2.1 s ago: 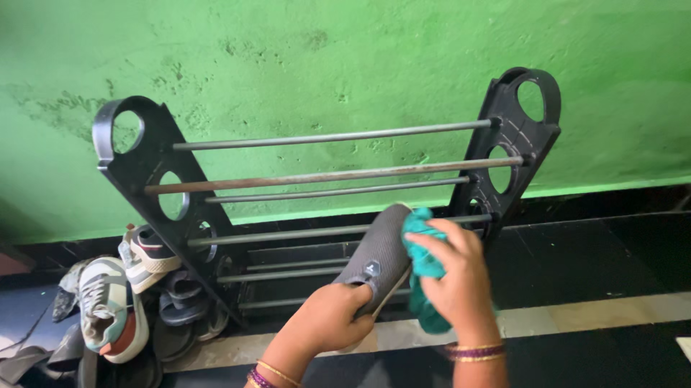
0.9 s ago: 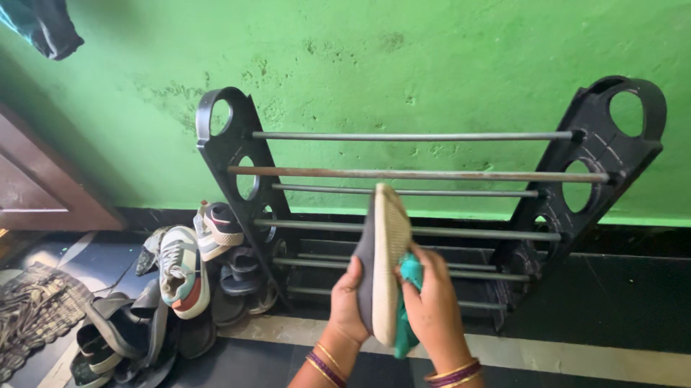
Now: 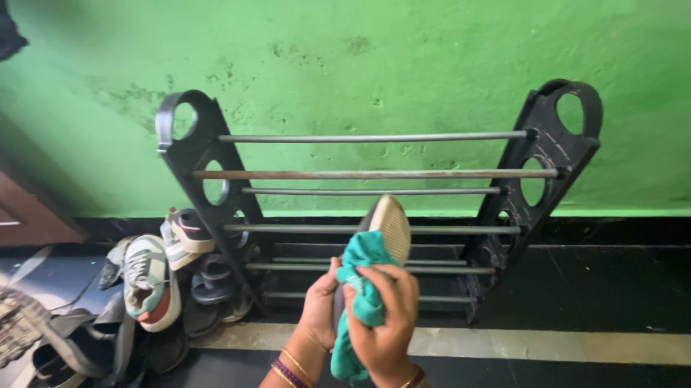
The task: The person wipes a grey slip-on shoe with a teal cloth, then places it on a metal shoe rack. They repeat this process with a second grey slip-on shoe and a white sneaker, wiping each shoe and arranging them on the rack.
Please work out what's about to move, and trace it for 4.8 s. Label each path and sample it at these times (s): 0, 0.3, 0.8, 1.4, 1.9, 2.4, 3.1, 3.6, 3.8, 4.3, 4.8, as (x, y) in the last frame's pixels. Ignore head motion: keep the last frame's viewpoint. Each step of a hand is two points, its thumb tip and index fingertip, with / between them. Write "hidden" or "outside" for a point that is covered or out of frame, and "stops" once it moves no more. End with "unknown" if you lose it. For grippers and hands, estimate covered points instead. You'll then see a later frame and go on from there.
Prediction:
grey slip-on shoe: (378, 253) (350, 293) (217, 224) (291, 305) (337, 282) (347, 304) (341, 312) (322, 280) (326, 280) (337, 303) (343, 292)
teal cloth: (362, 291) (420, 268) (390, 187) (392, 179) (324, 282) (378, 258) (361, 276) (325, 312) (312, 305) (372, 275) (382, 289)
left hand: (333, 258)/(366, 261) (327, 285)/(354, 282) (251, 263)/(221, 233) (286, 320)/(289, 292) (325, 273)/(337, 268) (334, 291)/(348, 288) (331, 287)/(348, 289) (291, 274)/(321, 267) (300, 275)/(332, 277) (314, 284)/(338, 283) (328, 288)/(343, 282)
right hand: (347, 290)/(360, 272) (427, 245)/(442, 235) (382, 144)/(390, 124) (392, 147)/(395, 128) (315, 310)/(333, 280) (375, 265)/(379, 249) (362, 287)/(366, 267) (322, 316)/(334, 293) (291, 337)/(291, 310) (375, 279)/(378, 257) (386, 270)/(390, 258)

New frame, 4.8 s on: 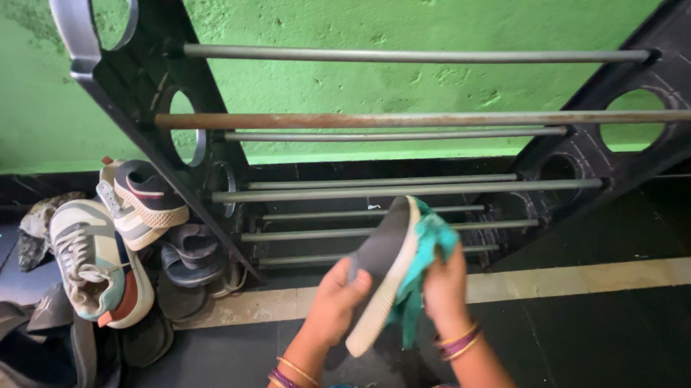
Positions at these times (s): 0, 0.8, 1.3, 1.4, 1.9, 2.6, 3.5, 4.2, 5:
grey slip-on shoe: (384, 272) (426, 243) (405, 253) (416, 240) (406, 252) (393, 244) (386, 221) (384, 223) (393, 253)
teal cloth: (424, 259) (478, 251) (471, 236) (405, 255) (464, 220) (450, 222) (366, 290) (366, 281) (375, 285)
left hand: (366, 270)/(379, 257) (397, 303)/(343, 242) (382, 297)/(373, 259) (368, 293)/(375, 260) (369, 299)/(375, 268) (378, 293)/(357, 255) (368, 286)/(338, 245) (362, 286)/(337, 244) (355, 291)/(359, 261)
right hand: (431, 235)/(429, 218) (477, 223)/(486, 222) (459, 253)/(506, 230) (399, 301)/(405, 268) (463, 236)/(473, 205) (434, 248)/(432, 220) (377, 303)/(375, 271) (372, 302)/(370, 274) (393, 307)/(375, 276)

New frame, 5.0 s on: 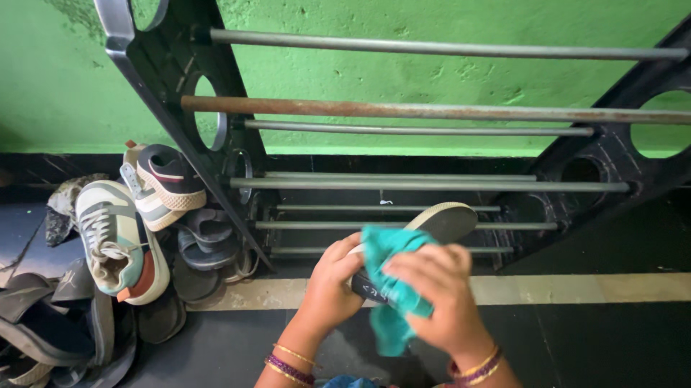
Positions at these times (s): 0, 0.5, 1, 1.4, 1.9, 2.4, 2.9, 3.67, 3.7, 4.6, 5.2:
grey slip-on shoe: (410, 248) (411, 251) (419, 254) (419, 259) (414, 268) (418, 271) (411, 262) (413, 247) (410, 248) (411, 243) (393, 232)
teal cloth: (391, 278) (468, 235) (497, 251) (419, 256) (474, 237) (471, 239) (436, 242) (412, 251) (418, 246) (472, 236) (408, 269)
left hand: (369, 283)/(376, 253) (376, 284)/(383, 261) (370, 285)/(389, 266) (371, 286)/(392, 268) (370, 289)/(396, 275) (378, 287)/(402, 278) (372, 283)/(394, 268) (366, 276)/(378, 253) (364, 277)/(379, 254) (380, 278)/(373, 243) (385, 274)/(360, 244)
right hand: (407, 301)/(392, 268) (456, 248)/(452, 225) (506, 245)/(501, 214) (427, 295)/(401, 262) (474, 266)/(460, 234) (476, 247)/(459, 225) (432, 289)/(410, 261) (419, 286)/(401, 256) (424, 281)/(407, 251) (480, 240)/(469, 211) (426, 272)/(411, 238)

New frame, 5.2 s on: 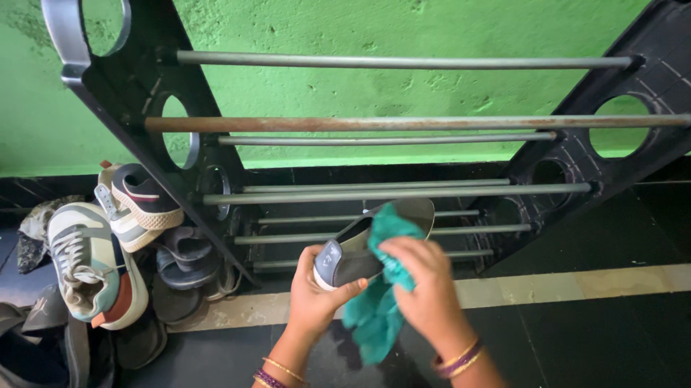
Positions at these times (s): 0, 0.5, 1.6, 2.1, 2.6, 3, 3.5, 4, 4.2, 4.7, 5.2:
grey slip-on shoe: (369, 241) (371, 234) (381, 254) (386, 251) (378, 259) (380, 251) (403, 260) (398, 264) (393, 258) (374, 237) (367, 227)
teal cloth: (384, 278) (372, 256) (381, 263) (380, 257) (406, 241) (424, 263) (385, 271) (453, 251) (456, 232) (426, 245) (364, 279)
left hand: (363, 284)/(338, 256) (355, 275)/(336, 254) (377, 298)/(355, 253) (371, 290)/(354, 250) (382, 296)/(355, 252) (361, 290)/(357, 253) (360, 301)/(370, 270) (364, 297)/(369, 266) (360, 293)/(361, 261) (360, 280)/(337, 248) (352, 276)/(333, 240)
right hand: (403, 280)/(385, 247) (375, 293)/(361, 260) (384, 291)/(372, 270) (371, 313)/(355, 289) (413, 276)/(397, 251) (432, 288)/(436, 258) (402, 285)/(382, 261) (472, 249)/(465, 225) (460, 249)/(457, 216) (432, 254)/(426, 221) (368, 296)/(352, 269)

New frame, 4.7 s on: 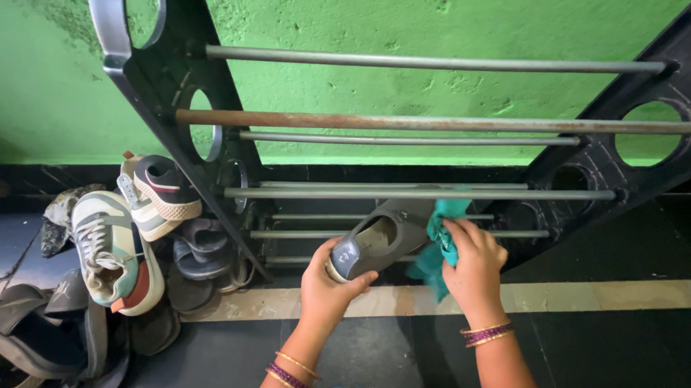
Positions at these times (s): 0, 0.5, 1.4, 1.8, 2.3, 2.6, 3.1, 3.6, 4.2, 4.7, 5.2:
grey slip-on shoe: (389, 233) (383, 223) (392, 228) (387, 231) (364, 235) (364, 238) (363, 239) (360, 239) (350, 244) (356, 242) (368, 240)
teal cloth: (441, 244) (379, 274) (391, 303) (389, 295) (399, 273) (398, 276) (394, 279) (388, 283) (381, 281) (384, 285) (399, 281)
left hand: (374, 275)/(351, 243) (366, 271)/(347, 235) (369, 270)/(349, 237) (346, 255)/(341, 262) (349, 273)/(341, 254) (355, 274)/(348, 256) (350, 266)/(342, 250) (345, 260)/(337, 264) (338, 259)/(336, 260) (349, 255)/(347, 260) (345, 254)/(373, 255)
right hand: (446, 252)/(442, 219) (381, 292)/(368, 264) (388, 296)/(382, 241) (380, 295)/(377, 265) (395, 283)/(386, 265) (395, 284)/(387, 268) (391, 287)/(382, 269) (385, 292)/(377, 275) (378, 297)/(368, 280) (383, 290)/(378, 275) (394, 280)/(390, 265)

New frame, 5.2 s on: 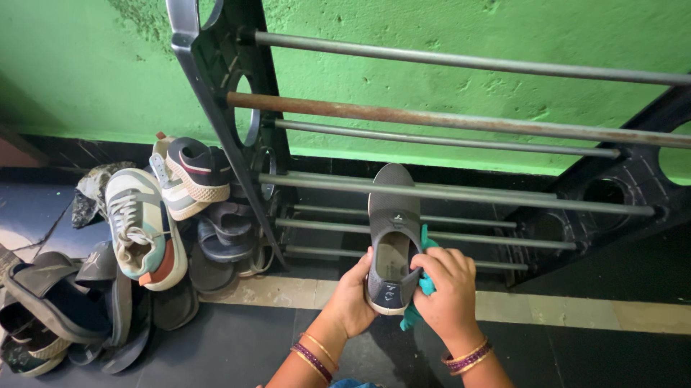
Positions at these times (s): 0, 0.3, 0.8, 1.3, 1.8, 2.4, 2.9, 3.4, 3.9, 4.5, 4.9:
grey slip-on shoe: (393, 237) (391, 238) (418, 248) (421, 246) (430, 266) (423, 276) (419, 260) (424, 282) (419, 282) (427, 275) (430, 282)
teal cloth: (422, 280) (420, 279) (473, 246) (429, 256) (460, 269) (476, 240) (442, 258) (462, 260) (455, 285) (490, 273) (492, 259)
left hand: (368, 249)/(396, 253) (370, 249)/(389, 245) (410, 280)/(404, 246) (407, 286)/(398, 247) (416, 308)/(416, 262) (407, 314)/(407, 273) (404, 300)/(408, 261) (411, 323)/(415, 281) (404, 321)/(408, 281) (407, 309)/(412, 279) (402, 282)/(418, 285)
right hand: (417, 279)/(414, 264) (419, 277)/(414, 240) (485, 243)/(498, 226) (414, 291)/(406, 275) (449, 268)/(448, 256) (454, 267)/(452, 254) (423, 282)/(422, 267) (446, 256)/(451, 244) (428, 285)/(430, 273) (490, 247)/(499, 239) (493, 239)/(501, 226)

